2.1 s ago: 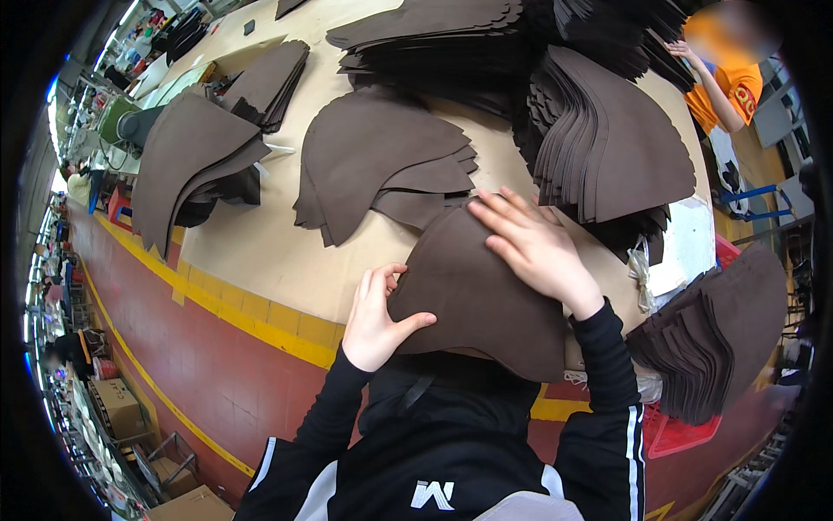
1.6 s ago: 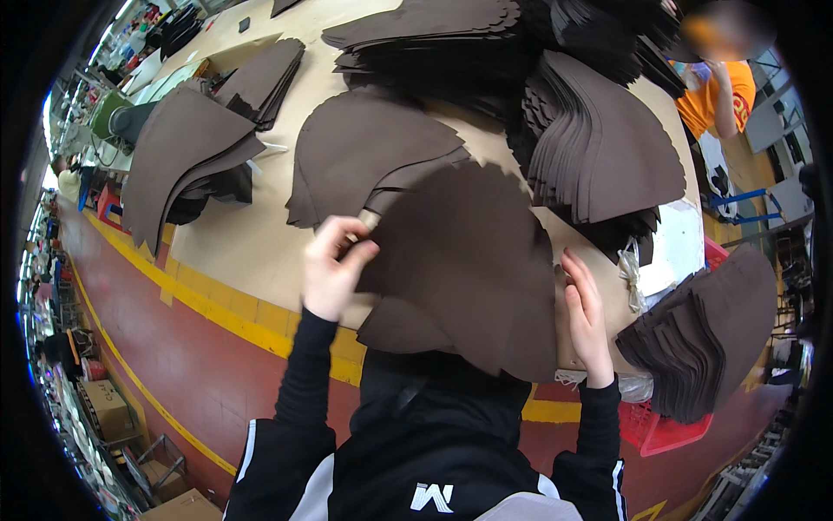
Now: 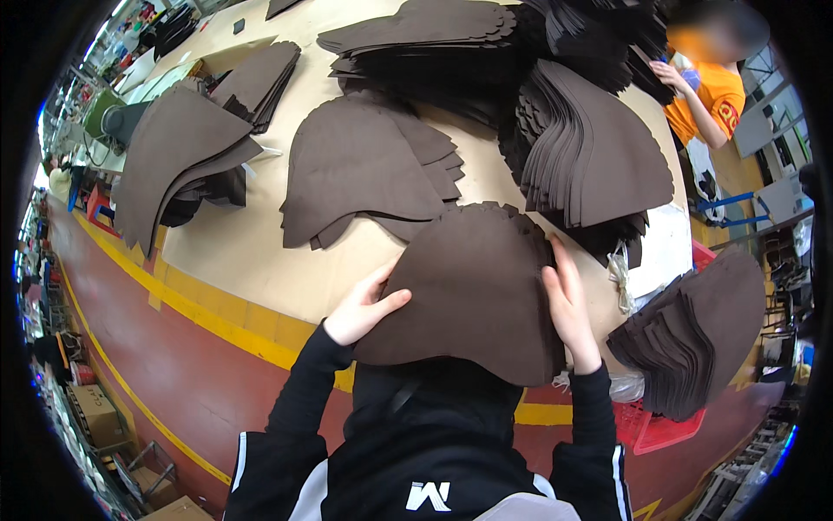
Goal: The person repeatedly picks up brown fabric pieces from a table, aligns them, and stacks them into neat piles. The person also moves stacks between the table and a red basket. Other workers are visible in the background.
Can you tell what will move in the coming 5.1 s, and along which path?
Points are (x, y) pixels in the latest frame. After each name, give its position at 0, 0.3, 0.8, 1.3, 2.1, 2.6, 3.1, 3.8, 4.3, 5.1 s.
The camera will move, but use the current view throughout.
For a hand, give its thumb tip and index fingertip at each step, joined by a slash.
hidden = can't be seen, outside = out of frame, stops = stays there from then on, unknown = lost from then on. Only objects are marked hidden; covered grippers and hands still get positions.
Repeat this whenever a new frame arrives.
brown bell-shaped fabric piece: (466, 289) (464, 282) (467, 278) (388, 174) (369, 162) stops
left hand: (413, 296)/(415, 264) (395, 286)/(391, 259) (397, 282)/(392, 268) (307, 198)/(301, 178) (402, 285)/(392, 265) (406, 302)/(396, 265) (402, 303)/(390, 268) (386, 289)/(375, 283) (379, 281)/(384, 262) (392, 290)/(392, 267)
right hand: (541, 265)/(553, 233) (523, 319)/(528, 276) (493, 203)/(477, 184) (542, 306)/(540, 273) (544, 232)/(538, 213) (497, 278)/(509, 221) (463, 400)/(439, 336) (474, 283)/(485, 217) (501, 461)/(449, 431) (475, 277)/(458, 243)

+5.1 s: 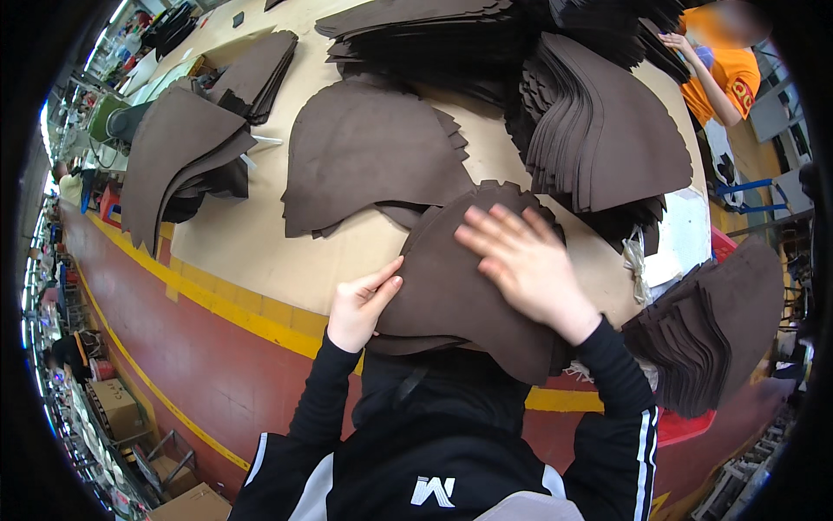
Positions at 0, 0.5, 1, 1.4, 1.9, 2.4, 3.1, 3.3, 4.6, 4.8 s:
brown bell-shaped fabric piece: (471, 276) (474, 272) (474, 272) (475, 272) (479, 268) (479, 270) (358, 145) (360, 138) (370, 129) (370, 129)
left hand: (397, 280)/(398, 256) (399, 279)/(401, 257) (400, 278)/(404, 255) (400, 276)/(405, 254) (400, 276)/(404, 254) (401, 274)/(406, 251) (307, 201)/(289, 173) (311, 195)/(286, 168) (410, 292)/(398, 263) (395, 281)/(401, 255)
right hand: (483, 267)/(465, 231) (535, 222)/(548, 198) (498, 226)/(494, 186) (504, 216)/(516, 182) (444, 378)/(408, 335) (510, 187)/(502, 167) (570, 202)/(557, 204) (563, 201)/(555, 205) (550, 206)/(540, 191) (578, 230)/(569, 211)

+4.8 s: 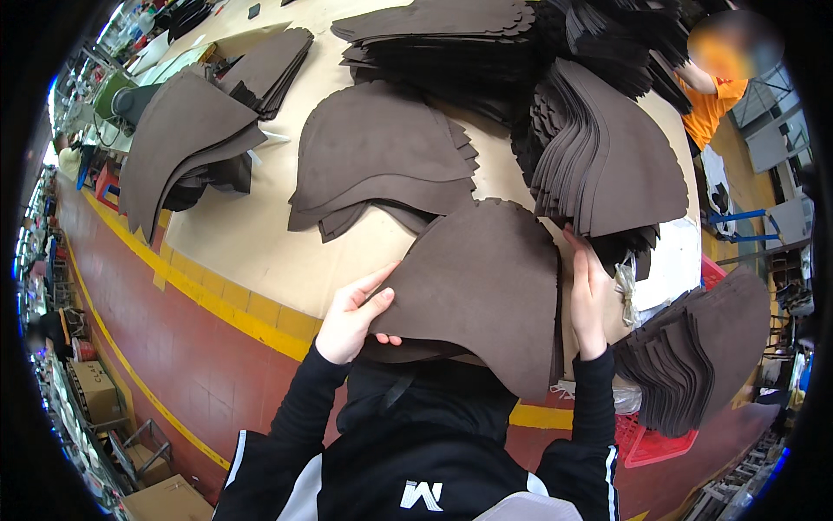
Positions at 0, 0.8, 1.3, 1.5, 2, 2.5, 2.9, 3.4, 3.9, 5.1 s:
brown bell-shaped fabric piece: (474, 287) (473, 280) (471, 284) (250, 144) (181, 129) stops
brown bell-shaped fabric piece: hidden hidden hidden (470, 293) (470, 293) (470, 293) (476, 290) (474, 290) (472, 290) (380, 139)
left hand: (390, 291)/(397, 265) (391, 293)/(395, 263) (373, 289)/(382, 250) (179, 218)/(162, 182) (209, 233)/(196, 206) (422, 335)/(403, 264) (427, 319)/(408, 265) (397, 296)/(394, 271) (400, 284)/(405, 258) (397, 284)/(387, 248)
right hand: (571, 252)/(563, 233) (471, 376)/(450, 306) (529, 414)/(492, 367) (593, 357)/(540, 330) (491, 291)/(484, 238) (457, 413)/(443, 348) (517, 296)/(529, 238) (456, 467)/(405, 410) (514, 242)/(511, 201) (462, 340)/(445, 299)

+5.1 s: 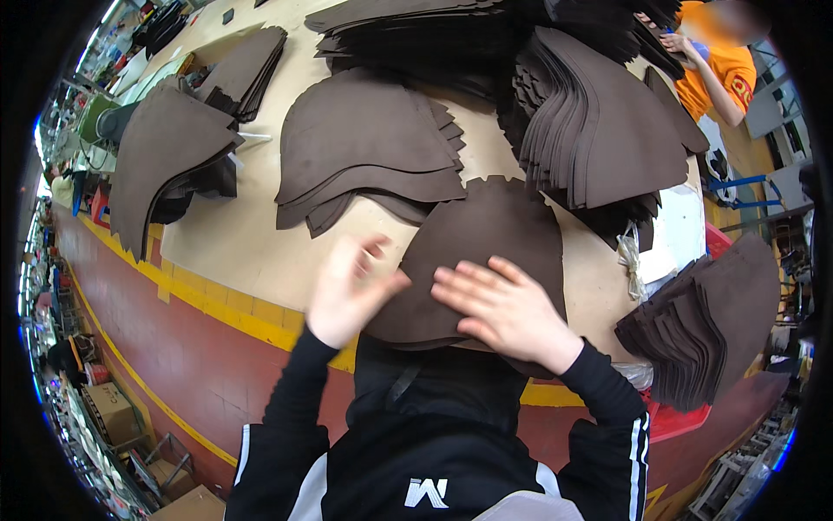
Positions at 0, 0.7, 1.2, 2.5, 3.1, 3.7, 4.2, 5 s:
brown bell-shaped fabric piece: (479, 263) (476, 268) (474, 263) (473, 270) (476, 267) (478, 263) (464, 275) (463, 277)
left hand: (390, 273)/(376, 237) (399, 273)/(394, 256) (388, 261)/(391, 251) (391, 262)/(393, 248) (392, 261)/(397, 251) (387, 263)/(392, 253) (381, 268)/(392, 257) (383, 278)/(394, 263)
right hand: (462, 326)/(441, 284) (516, 243)/(528, 189) (452, 400)/(418, 329) (487, 229)/(472, 189) (459, 411)/(424, 339) (447, 378)/(413, 317) (505, 449)/(442, 411) (509, 216)/(502, 174)

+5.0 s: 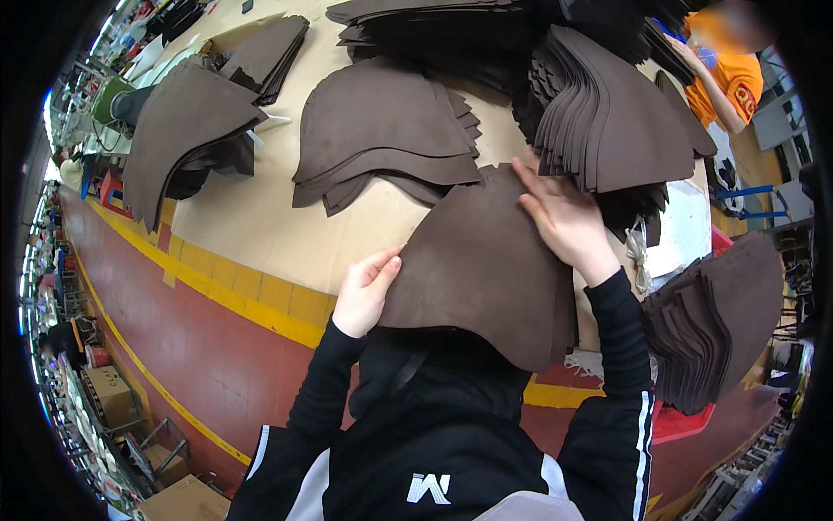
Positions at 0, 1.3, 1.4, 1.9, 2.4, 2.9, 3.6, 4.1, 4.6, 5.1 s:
brown bell-shaped fabric piece: (476, 263) (482, 262) (480, 262) (474, 262) (477, 255) (475, 250) (412, 275) (400, 285) (418, 286) (407, 291)
left hand: (398, 260)/(409, 248) (397, 263)/(405, 252) (395, 264)/(403, 253) (398, 259)/(405, 247) (352, 327)/(396, 270) (425, 289)/(454, 265) (361, 302)/(403, 292) (366, 312)/(403, 302) (361, 313)/(396, 287) (352, 314)/(393, 300)
right hand: (523, 206)/(518, 166) (468, 417)/(420, 362) (478, 417)/(423, 365) (460, 266)/(474, 200) (465, 325)/(462, 281) (569, 330)/(499, 288) (522, 306)/(469, 279) (509, 256)/(470, 232) (381, 368)/(365, 316) (561, 261)/(578, 222)

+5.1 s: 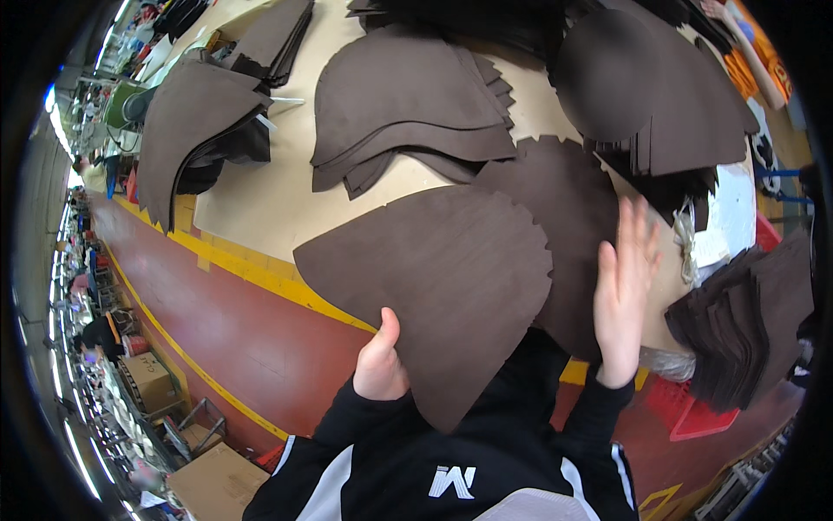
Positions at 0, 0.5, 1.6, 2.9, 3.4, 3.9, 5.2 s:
brown bell-shaped fabric piece: (437, 279) (693, 96) stops
left hand: (378, 305)/(424, 286) (403, 213)/(419, 193) (327, 173)/(298, 149) (431, 268)/(429, 252) (434, 265)/(429, 246) (433, 269)/(430, 248) (428, 273)/(427, 247)
right hand: (606, 245)/(625, 202) (533, 347)/(532, 288) (494, 346)/(469, 313) (510, 286)/(532, 199) (551, 214)/(567, 146) (480, 410)/(443, 354) (480, 397)/(451, 337)

